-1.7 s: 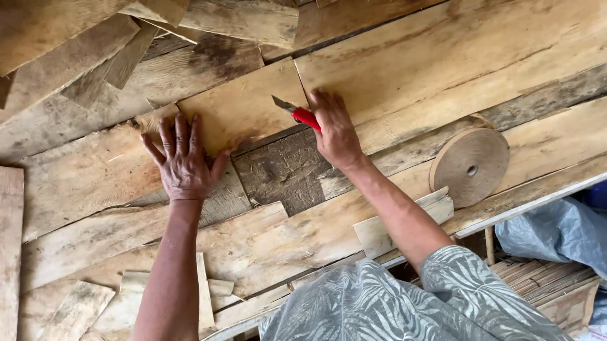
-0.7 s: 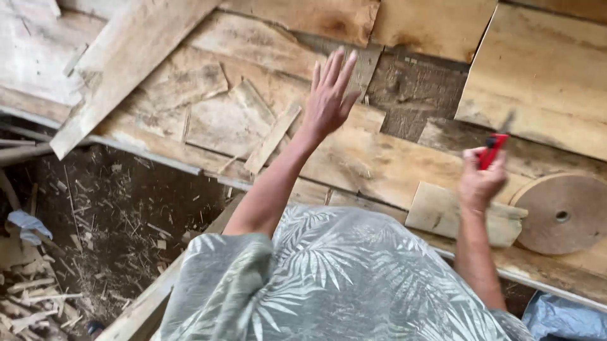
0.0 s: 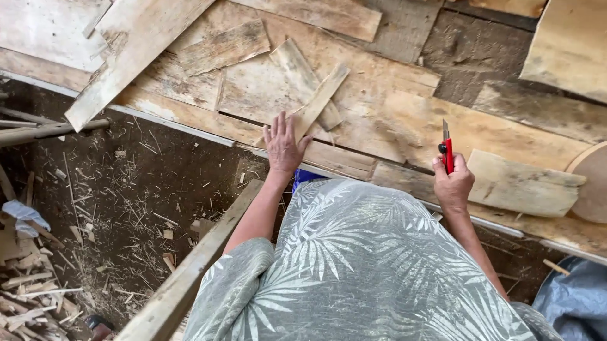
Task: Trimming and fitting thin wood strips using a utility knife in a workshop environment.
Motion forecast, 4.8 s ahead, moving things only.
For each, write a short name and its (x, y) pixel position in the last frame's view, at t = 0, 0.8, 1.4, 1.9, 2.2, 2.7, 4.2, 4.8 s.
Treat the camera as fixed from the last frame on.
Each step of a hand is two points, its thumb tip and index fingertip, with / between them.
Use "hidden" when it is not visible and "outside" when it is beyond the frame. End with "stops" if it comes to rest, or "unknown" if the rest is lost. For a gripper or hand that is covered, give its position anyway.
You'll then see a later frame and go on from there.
red utility knife: (447, 152) (398, 126) (430, 157) (510, 180) (502, 168) (444, 154) (426, 133) (425, 133)
narrow wood strip: (316, 104) (338, 124) (370, 152) (438, 178) (434, 174) (444, 177) stops
short gray-stained wood strip: (302, 80) (302, 80) (302, 80) (302, 80) (302, 80) (302, 80) (266, 93) (279, 96)
left hand: (312, 139)/(293, 116) (297, 134)/(302, 127) (303, 135)/(307, 121) (276, 135)/(285, 124) (278, 133)/(279, 131) (258, 105)/(253, 92) (292, 117)/(293, 91) (335, 128)/(339, 106)
right hand: (436, 158)/(441, 158) (381, 132)/(388, 130) (406, 158)/(415, 159) (490, 180)/(495, 181) (484, 169)/(490, 166) (426, 154)/(431, 154) (416, 139)/(424, 141) (418, 138)/(422, 138)

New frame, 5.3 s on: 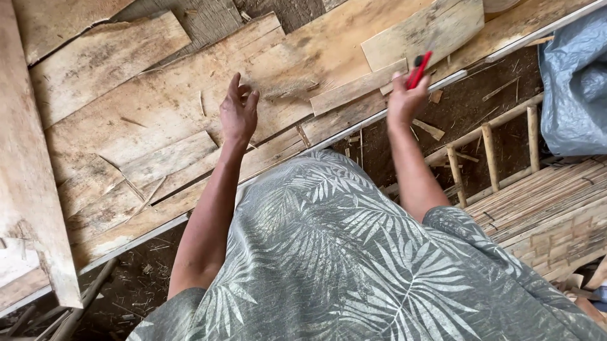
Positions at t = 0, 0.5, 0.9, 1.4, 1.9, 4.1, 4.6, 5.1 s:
red utility knife: (418, 70) (419, 69) (417, 70) (431, 86) (264, 93) hidden (347, 53) (357, 60)
narrow wood strip: (358, 87) (358, 87) (358, 87) (379, 87) (220, 129) (144, 174) stops
wide pale veneer piece: (423, 36) (423, 36) (423, 36) (430, 48) (222, 77) (135, 117) stops
left hand: (257, 93)/(238, 74) (269, 96)/(237, 73) (328, 101)/(335, 74) (355, 96)/(349, 75) (218, 121)/(212, 129) (303, 77)/(287, 45) unknown
right hand: (393, 73)/(410, 72) (387, 72)/(428, 76) (385, 75)/(421, 76) (401, 83)/(406, 91) (252, 123)/(256, 115) unknown

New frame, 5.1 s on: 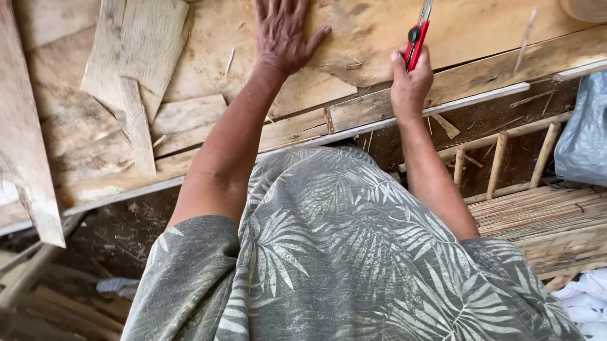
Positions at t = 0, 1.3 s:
left hand: (333, 24)/outside (341, 12)/outside

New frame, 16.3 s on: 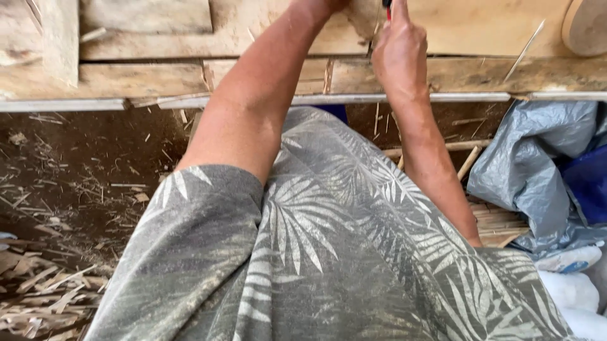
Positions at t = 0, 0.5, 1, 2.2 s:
red utility knife: (388, 8) (386, 28) outside outside
square veneer offcut: hidden hidden (366, 4) outside
right hand: (391, 22)/outside (384, 61)/(401, 23) outside outside

